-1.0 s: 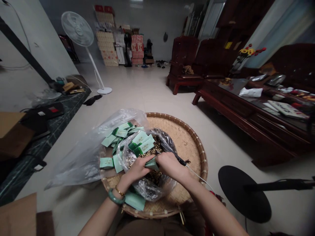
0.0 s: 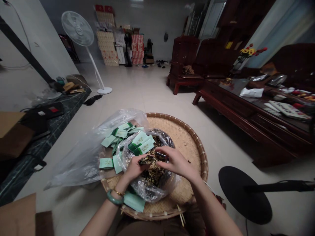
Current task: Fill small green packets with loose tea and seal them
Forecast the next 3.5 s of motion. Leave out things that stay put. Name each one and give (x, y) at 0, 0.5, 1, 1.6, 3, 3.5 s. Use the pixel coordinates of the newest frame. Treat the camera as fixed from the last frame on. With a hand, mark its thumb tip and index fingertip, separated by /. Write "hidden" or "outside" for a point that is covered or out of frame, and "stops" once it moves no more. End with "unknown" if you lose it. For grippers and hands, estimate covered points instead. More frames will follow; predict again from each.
small green tea packet: (145, 160) (150, 159) (147, 154) (152, 156) (152, 158) (152, 159)
left hand: (150, 165)/(151, 160) (157, 167)/(155, 164) (155, 160)/(153, 156) (157, 165)/(155, 161) (159, 167)/(157, 165) (158, 166)/(157, 165)
right hand: (156, 164)/(153, 152) (151, 154)/(151, 153) (166, 159)/(165, 147) (160, 160)/(158, 149) (162, 159)/(160, 149) (160, 156)/(158, 151)

